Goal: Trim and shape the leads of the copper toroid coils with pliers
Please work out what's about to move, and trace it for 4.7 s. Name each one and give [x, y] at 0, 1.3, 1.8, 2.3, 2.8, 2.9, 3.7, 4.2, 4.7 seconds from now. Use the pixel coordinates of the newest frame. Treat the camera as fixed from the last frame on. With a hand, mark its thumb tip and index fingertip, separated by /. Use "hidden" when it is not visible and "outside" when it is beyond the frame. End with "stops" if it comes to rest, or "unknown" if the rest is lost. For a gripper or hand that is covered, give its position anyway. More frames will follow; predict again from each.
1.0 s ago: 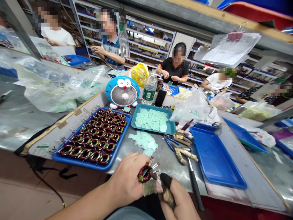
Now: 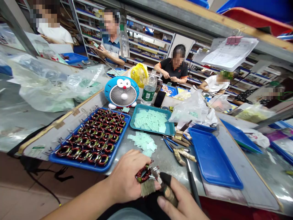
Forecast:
copper toroid coil: [143, 174] [137, 169] [136, 179] [136, 184] [136, 187] [136, 190] [138, 183] [142, 175] [145, 176]
pliers with taped handles: [166, 189] [160, 179] [157, 192] [167, 180] [168, 186] [168, 187] [165, 187] [167, 186] [168, 187]
left hand: [159, 185]/[148, 173] [147, 179]/[138, 168] [147, 185]/[140, 178] [145, 195]/[138, 186] [147, 201]/[138, 189] [149, 207]/[138, 194] [151, 201]/[143, 185] [152, 183]/[146, 174] [153, 182]/[148, 176]
right hand: [161, 202]/[157, 184] [159, 184]/[155, 169] [154, 195]/[152, 188] [174, 181]/[165, 174] [175, 184]/[165, 177] [175, 187]/[167, 182] [168, 192]/[159, 173] [169, 195]/[164, 174] [169, 195]/[165, 173]

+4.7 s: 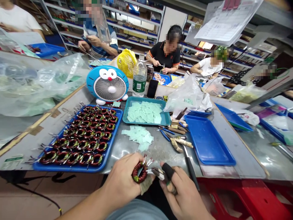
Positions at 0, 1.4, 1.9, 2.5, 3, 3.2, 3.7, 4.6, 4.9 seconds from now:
copper toroid coil: [140, 172] [136, 174] [136, 171] [133, 174] [135, 179] [135, 175] [134, 166] [136, 185] [135, 180]
pliers with taped handles: [165, 178] [168, 175] [163, 180] [167, 176] [166, 179] [166, 179] [160, 168] [168, 183] [165, 175]
left hand: [149, 177]/[143, 172] [144, 190]/[140, 172] [138, 170]/[135, 169] [143, 192]/[137, 172] [148, 203]/[140, 178] [148, 190]/[139, 177] [147, 173]/[137, 169] [148, 196]/[142, 182] [148, 203]/[142, 179]
right hand: [167, 185]/[161, 166] [171, 187]/[173, 187] [161, 193]/[165, 195] [169, 190]/[172, 189] [170, 193]/[171, 188] [171, 189]/[174, 189] [173, 172]/[169, 173] [168, 191]/[167, 191] [167, 177]/[158, 161]

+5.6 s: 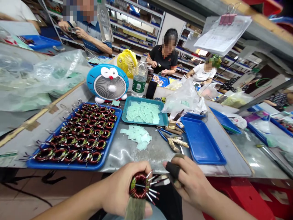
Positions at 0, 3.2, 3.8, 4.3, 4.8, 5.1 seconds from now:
copper toroid coil: [140, 185] [147, 200] [149, 200] [148, 199] [151, 164] [154, 164]
pliers with taped handles: [169, 179] [179, 181] [179, 188] [174, 186] [173, 171] [173, 165]
left hand: [147, 218]/[146, 185] outside/[153, 203] outside/[154, 199] outside/[155, 199] [157, 175]/[155, 150] [159, 176]/[156, 156]
right hand: [176, 175]/[165, 165] [183, 182]/[173, 169] [185, 186]/[172, 175] [175, 189]/[167, 177] [166, 176]/[164, 165] [165, 167]/[162, 157]

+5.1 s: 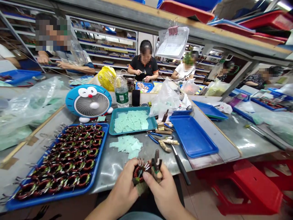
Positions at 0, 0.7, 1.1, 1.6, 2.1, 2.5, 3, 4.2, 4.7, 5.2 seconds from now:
copper toroid coil: [140, 173] [130, 171] [133, 177] [125, 175] [128, 177] [126, 189] [133, 176] [129, 180] [127, 176] [127, 182]
pliers with taped handles: [157, 169] [150, 168] [149, 172] [154, 185] [148, 184] [154, 182] [151, 185] [149, 182] [146, 177] [155, 173]
left hand: [147, 184]/[143, 164] [125, 168]/[138, 164] [122, 183]/[138, 165] [136, 180]/[131, 169] [137, 185]/[132, 176] [139, 195]/[132, 188] [127, 179]/[134, 165] [123, 182]/[131, 171] [127, 177]/[131, 168] [139, 190]/[133, 182]
right hand: [147, 174]/[147, 164] [138, 173]/[139, 172] [136, 179]/[139, 182] [149, 196]/[148, 186] [150, 193]/[142, 175] [154, 190]/[150, 189] [148, 198]/[148, 192] [148, 189]/[149, 192] [151, 183]/[148, 183] [160, 178]/[158, 180]

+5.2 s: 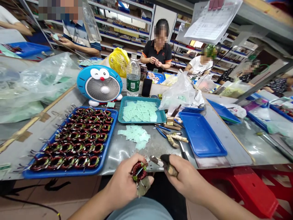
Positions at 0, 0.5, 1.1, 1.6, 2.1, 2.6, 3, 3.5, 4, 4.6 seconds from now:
copper toroid coil: [139, 171] [135, 169] [138, 167] [137, 168] [142, 180] [145, 174] [145, 174] [146, 181] [145, 181] [142, 170]
pliers with taped handles: [166, 166] [167, 172] [158, 180] [162, 177] [166, 176] [163, 178] [162, 175] [168, 176] [160, 184] [160, 186]
left hand: [151, 182]/[145, 173] [147, 182]/[140, 167] [146, 178]/[144, 166] [150, 182]/[143, 171] [149, 197]/[144, 184] [154, 189]/[149, 176] [153, 185]/[148, 177] [156, 195]/[149, 184] [155, 192]/[149, 184] [152, 180]/[147, 170]
right hand: [170, 172]/[169, 174] [166, 178]/[163, 167] [165, 185]/[155, 171] [171, 181]/[161, 166] [167, 186]/[167, 187] [163, 183]/[161, 182] [167, 177]/[160, 168] [172, 178]/[165, 174] [154, 190]/[150, 185] [165, 189]/[156, 175]

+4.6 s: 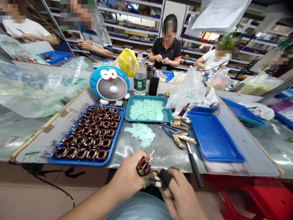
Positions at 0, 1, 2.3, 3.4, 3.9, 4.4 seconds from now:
copper toroid coil: [144, 167] [145, 170] [149, 166] [154, 168] [153, 171] [145, 167]
pliers with taped handles: [161, 184] [169, 179] [166, 171] [172, 172] [177, 173] [174, 174]
left hand: [153, 177]/[148, 167] [155, 184]/[151, 173] [159, 179]/[150, 171] [165, 180]/[156, 172] [166, 186]/[156, 174] [156, 179]/[149, 170]
right hand: [167, 188]/[157, 173] [170, 187]/[169, 186] [169, 172]/[164, 161] [172, 170]/[167, 160] [181, 173]/[172, 164] [170, 179]/[166, 166]

